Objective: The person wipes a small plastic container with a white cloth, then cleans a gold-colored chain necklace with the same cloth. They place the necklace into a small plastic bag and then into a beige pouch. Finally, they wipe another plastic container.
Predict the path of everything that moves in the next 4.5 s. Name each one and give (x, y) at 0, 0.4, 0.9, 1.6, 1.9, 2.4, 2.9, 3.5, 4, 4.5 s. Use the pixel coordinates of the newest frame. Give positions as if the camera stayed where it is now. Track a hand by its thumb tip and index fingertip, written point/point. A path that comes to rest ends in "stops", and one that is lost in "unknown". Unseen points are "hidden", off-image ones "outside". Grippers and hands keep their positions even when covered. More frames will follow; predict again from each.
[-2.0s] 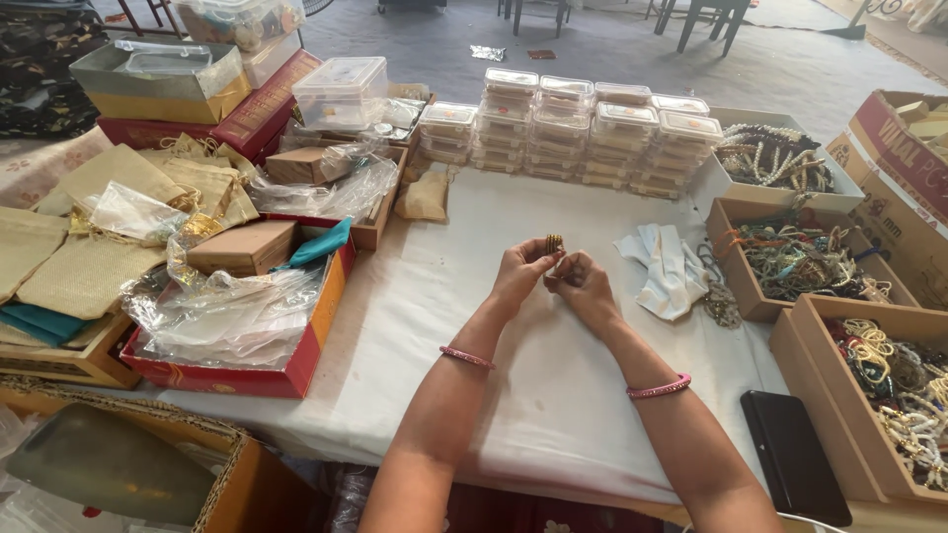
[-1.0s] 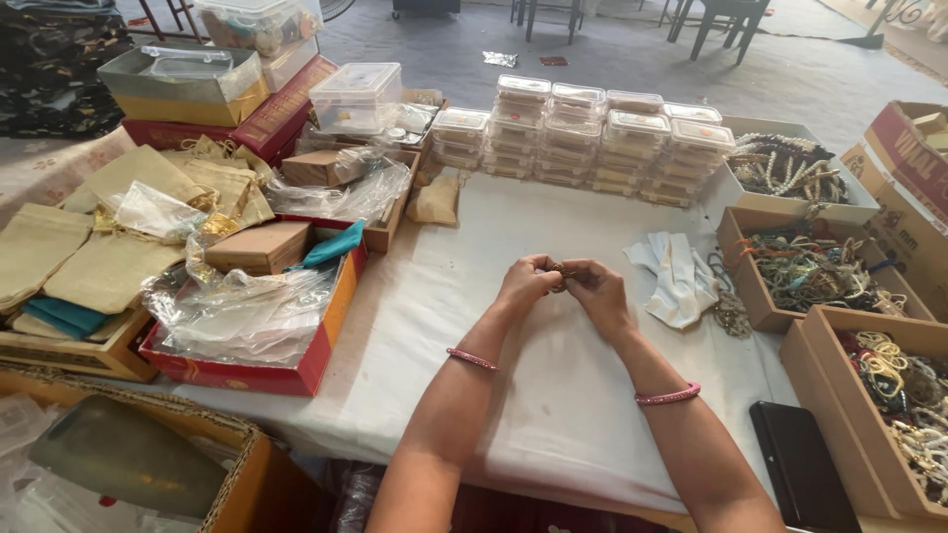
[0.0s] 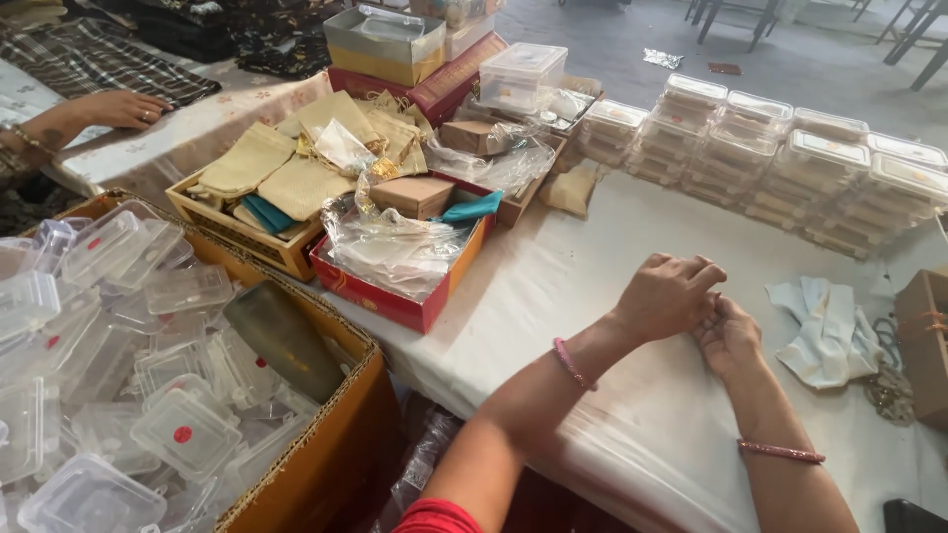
gold chain necklace: (709, 306) (683, 300) (680, 302) (680, 303) (681, 303) (694, 304) (690, 301) (707, 309) (712, 293) (717, 274)
small clear plastic bag: hidden hidden hidden hidden hidden (696, 272) (694, 274) (702, 285) (690, 288) (685, 288)
left hand: (711, 296)/(716, 279) (507, 209)/(488, 219) (429, 217)/(428, 214) (451, 199)/(443, 186) (591, 217)/(584, 213) (685, 262)/(694, 252) (689, 275)/(696, 227) (695, 302)/(707, 282) (704, 326)/(705, 265) (698, 312)/(688, 268)
right hand: (721, 296)/(708, 294) (701, 288)/(688, 288) (699, 289)/(684, 288) (699, 288)/(683, 287) (697, 290)/(682, 287) (706, 289)/(687, 286) (710, 285)/(690, 284) (710, 288)/(699, 285) (705, 288)/(694, 280) (726, 275)/(729, 264)

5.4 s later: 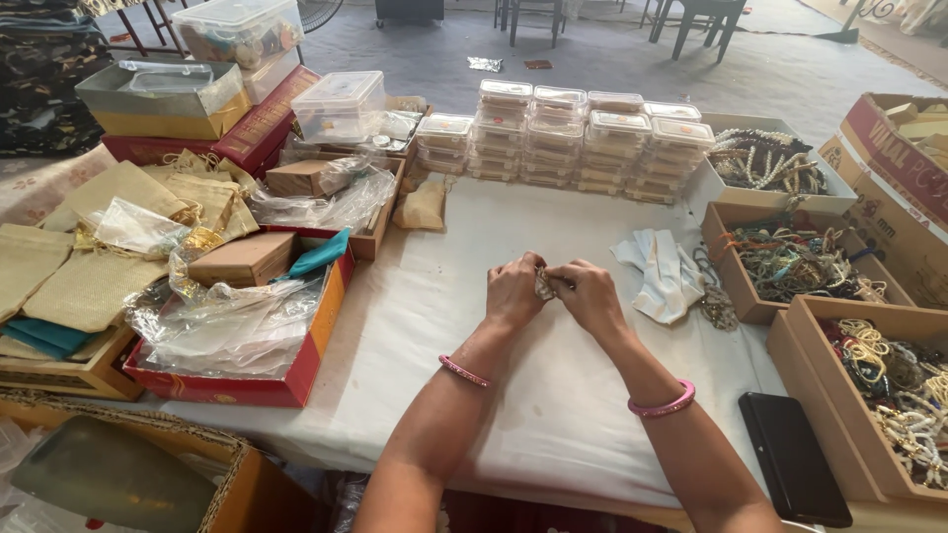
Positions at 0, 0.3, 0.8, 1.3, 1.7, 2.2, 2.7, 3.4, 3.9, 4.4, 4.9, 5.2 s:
small clear plastic bag: (544, 286) (546, 284) (542, 285) (538, 279) (535, 278) (536, 278) (543, 270) (532, 275) (540, 276) (537, 274) (556, 270) (549, 292)
white cloth: (661, 274) (661, 274) (661, 274) (661, 274) (661, 274) (661, 274) (661, 274) (661, 274) (661, 274) (661, 274) (663, 272) (628, 256)
left hand: (552, 288)/(539, 264) (556, 290)/(548, 259) (536, 281)/(549, 245) (539, 278)/(546, 234) (541, 279)/(541, 230) (538, 282)/(544, 230) (552, 289)/(538, 233) (534, 284)/(541, 263) (536, 286)/(544, 267) (525, 284)/(544, 251) (547, 262)/(542, 255) (533, 279)/(528, 263)
right hand: (550, 280)/(547, 266) (554, 279)/(550, 268) (551, 285)/(546, 273) (542, 283)/(538, 265) (542, 280)/(543, 267) (542, 285)/(536, 271) (560, 279)/(544, 262) (535, 291)/(527, 283) (541, 290)/(533, 278) (545, 291)/(542, 269) (611, 264)/(628, 234) (623, 264)/(614, 253)

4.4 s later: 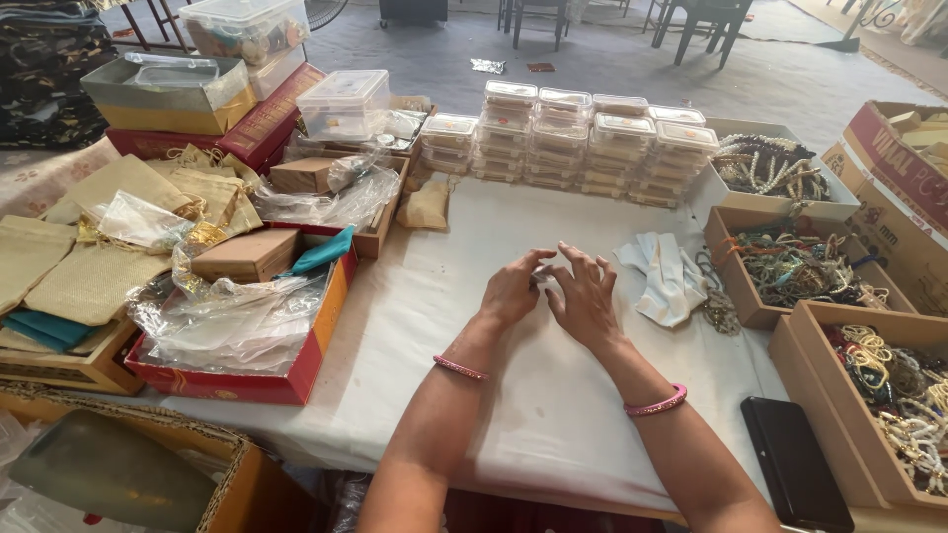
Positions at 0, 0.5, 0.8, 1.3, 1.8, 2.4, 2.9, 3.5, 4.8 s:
small clear plastic bag: (542, 275) (561, 272) (554, 294) (551, 293) hidden hidden hidden hidden (564, 278)
white cloth: (665, 277) (667, 277) (632, 259) (618, 271) (669, 283) stops
beige drawstring pouch: hidden hidden hidden hidden hidden hidden hidden (373, 182) (511, 257)
left hand: (531, 285)/(550, 253) (552, 264)/(547, 256) (538, 280)/(533, 265) (535, 287)/(529, 279) (565, 231)/(568, 220) (251, 196)/(232, 179) (205, 226)/(195, 200) (416, 201)/(414, 188) (535, 284)/(543, 264)
right hand: (550, 293)/(548, 270) (616, 267)/(634, 238) (628, 267)/(619, 257) (567, 281)/(589, 258) (567, 305)/(567, 282) (581, 285)/(598, 264) (578, 282)/(595, 265) (585, 286)/(601, 269) (578, 271)/(573, 255)

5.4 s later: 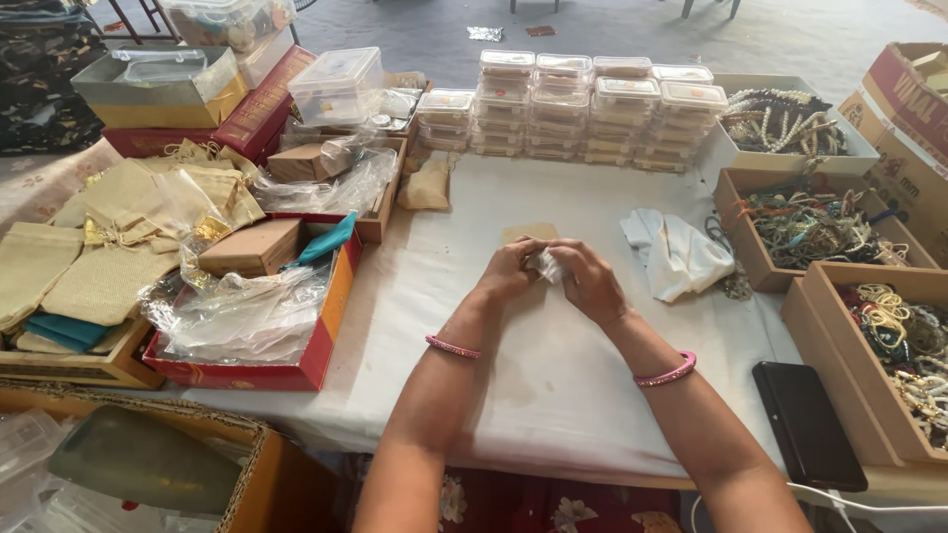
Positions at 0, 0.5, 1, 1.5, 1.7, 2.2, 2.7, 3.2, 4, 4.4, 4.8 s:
beige drawstring pouch: (529, 240) (531, 241) (539, 246) (566, 251) (565, 253) (565, 256) (553, 263) (553, 263) (545, 254) stops
left hand: (537, 270)/(551, 244) (541, 274)/(565, 244) (556, 279)/(564, 253) (557, 283)/(551, 270) (551, 281)/(546, 269) (550, 296)/(549, 268) (530, 268)/(533, 265) (535, 276)/(543, 265) (544, 282)/(543, 275) (543, 298)/(548, 286) (553, 293)/(551, 248)
right hand: (567, 265)/(557, 253) (558, 272)/(557, 265) (563, 275)/(568, 232) (567, 274)/(570, 259) (554, 286)/(570, 262) (572, 271)/(571, 252) (570, 267)/(558, 251) (588, 291)/(587, 282) (581, 263)/(578, 256) (577, 292)/(562, 279) (568, 271)/(561, 259)

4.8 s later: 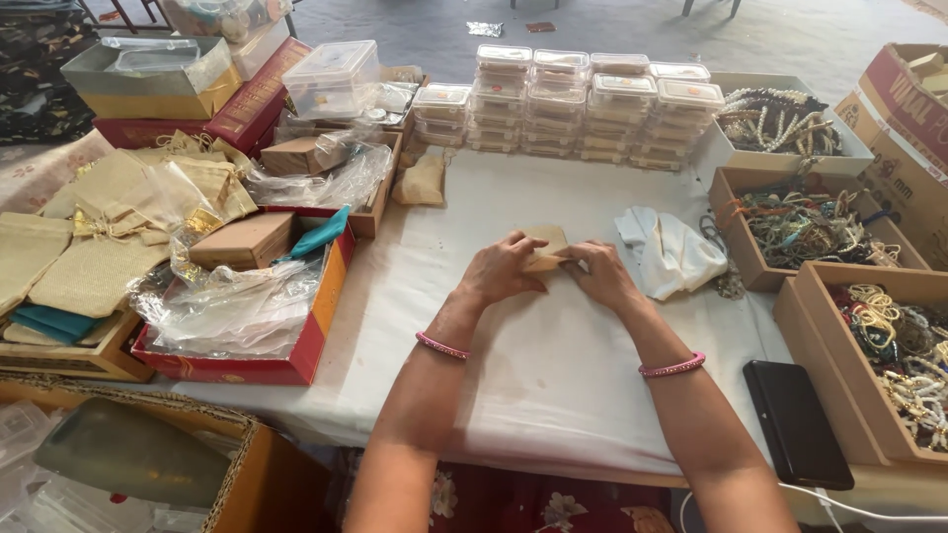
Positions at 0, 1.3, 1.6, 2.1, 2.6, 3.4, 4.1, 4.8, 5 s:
white cloth: (671, 250) (671, 250) (671, 250) (671, 250) (671, 250) (551, 233) (673, 246) (564, 249) (574, 247)
beige drawstring pouch: (544, 249) (542, 265) (541, 276) (542, 270) (544, 275) (540, 280) (592, 261) (650, 239) (650, 239)
left hand: (547, 288)/(546, 244) (525, 255)/(530, 237) (523, 271)/(523, 258) (524, 276)/(531, 260) (521, 281)/(524, 280) (528, 268)/(511, 243) (535, 285)/(517, 252) (535, 290)/(512, 266) (526, 341)/(510, 308)
right hand: (563, 266)/(555, 254) (566, 264)/(557, 257) (561, 275)/(549, 250) (553, 283)/(541, 264) (530, 306)/(533, 242) (543, 263)/(536, 237) (617, 249)/(641, 228) (543, 278)/(549, 246) (545, 272)/(550, 239)

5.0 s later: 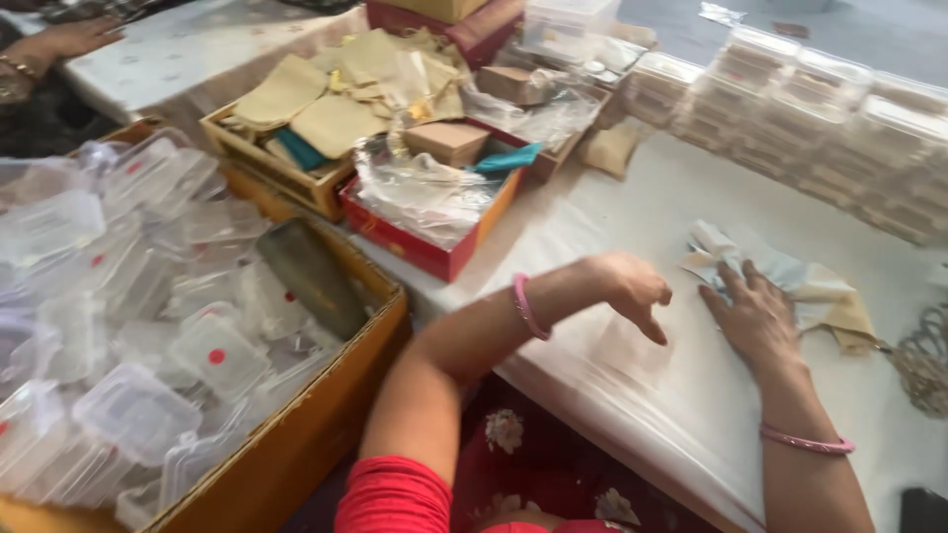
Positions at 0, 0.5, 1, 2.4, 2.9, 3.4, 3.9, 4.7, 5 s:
white cloth: (770, 281) (770, 281) (770, 281) (791, 227) (792, 240) (781, 226) (816, 228) (746, 241) (803, 237)
small clear plastic container: hidden hidden hidden (725, 251) (713, 242) (756, 241) (724, 261) (717, 222) (723, 232)
left hand: (654, 344)/(649, 306) (271, 238)/(233, 213) (219, 241)/(206, 215) (724, 229)/(731, 228) (711, 208)/(740, 224) (696, 217)/(720, 218) (728, 229)/(730, 242) (708, 208)/(713, 194) (719, 214)/(726, 200)
right hand: (702, 289)/(723, 260) (695, 283)/(714, 257) (697, 285)/(714, 259) (727, 252)/(739, 239) (718, 264)/(734, 259) (716, 261)/(717, 235) (757, 259)/(776, 244) (696, 273)/(704, 252) (738, 254)/(760, 234)

